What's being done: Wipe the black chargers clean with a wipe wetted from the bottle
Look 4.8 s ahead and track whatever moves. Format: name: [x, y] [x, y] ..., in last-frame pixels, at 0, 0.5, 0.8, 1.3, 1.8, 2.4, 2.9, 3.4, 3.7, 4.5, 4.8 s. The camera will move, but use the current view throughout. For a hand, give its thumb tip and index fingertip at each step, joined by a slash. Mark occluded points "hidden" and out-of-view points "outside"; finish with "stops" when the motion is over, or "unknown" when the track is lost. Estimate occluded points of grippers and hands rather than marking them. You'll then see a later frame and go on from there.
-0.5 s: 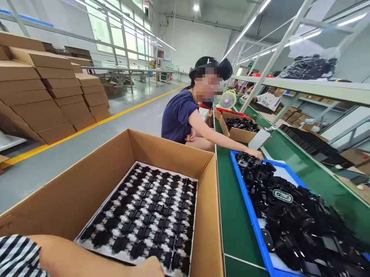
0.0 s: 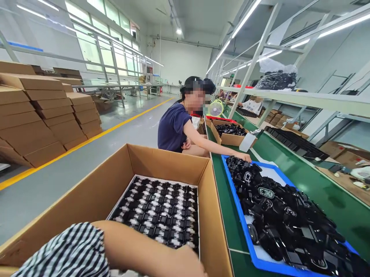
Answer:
black charger plug cap: hidden hidden hidden hidden hidden hidden hidden [241, 232] [244, 231] outside outside
left hand: outside outside outside outside outside outside outside [237, 233]/[242, 228] [242, 225]/[243, 228] outside outside

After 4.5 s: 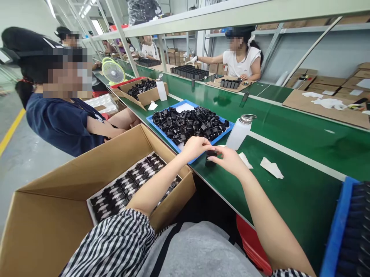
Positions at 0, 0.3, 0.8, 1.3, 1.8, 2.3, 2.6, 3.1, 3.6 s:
black charger plug cap: [210, 150] [213, 152] [213, 157] stops
left hand: [214, 147]/[211, 149] [212, 154]/[210, 146] [210, 163]/[210, 156] [211, 162]/[210, 157] [211, 163]/[209, 160] [211, 162]/[209, 158] [212, 163]/[207, 159] [210, 162]/[210, 155] [210, 163]/[207, 157]
right hand: [210, 154]/[209, 149] [215, 154]/[212, 150] [214, 161]/[211, 156] [213, 161]/[211, 156] [214, 162]/[213, 158] [214, 162]/[215, 159] stops

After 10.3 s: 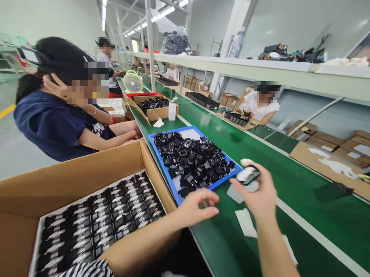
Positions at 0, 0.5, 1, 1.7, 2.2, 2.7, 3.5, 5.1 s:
white wipe: [246, 223] [244, 220] [242, 218] hidden hidden [242, 230] [255, 245] [255, 245]
black charger body: [248, 175] [207, 198] [214, 217] [214, 217] [214, 218] [214, 217] [218, 218] hidden
black charger plug cap: hidden hidden hidden hidden hidden [188, 187] [216, 214] hidden
left hand: [218, 212]/[217, 202] [214, 206]/[213, 183] [212, 223]/[216, 209] [212, 223]/[211, 215] [214, 225]/[211, 214] [191, 194]/[190, 187] [215, 211]/[217, 211] [213, 224]/[213, 217]
right hand: [237, 174]/[252, 160] [211, 198]/[217, 178] [240, 211]/[237, 210] [218, 209]/[217, 211] [225, 212]/[224, 215] [244, 222]/[250, 211] [222, 220]/[218, 208] unknown

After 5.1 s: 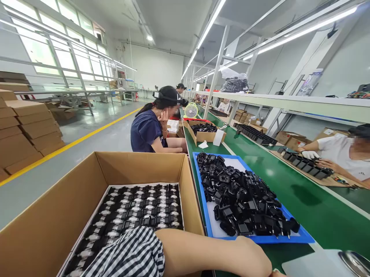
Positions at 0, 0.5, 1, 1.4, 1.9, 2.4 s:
left hand: outside/[252, 276] outside outside/[250, 276] outside/[257, 268] outside/[241, 274] outside/[245, 268]

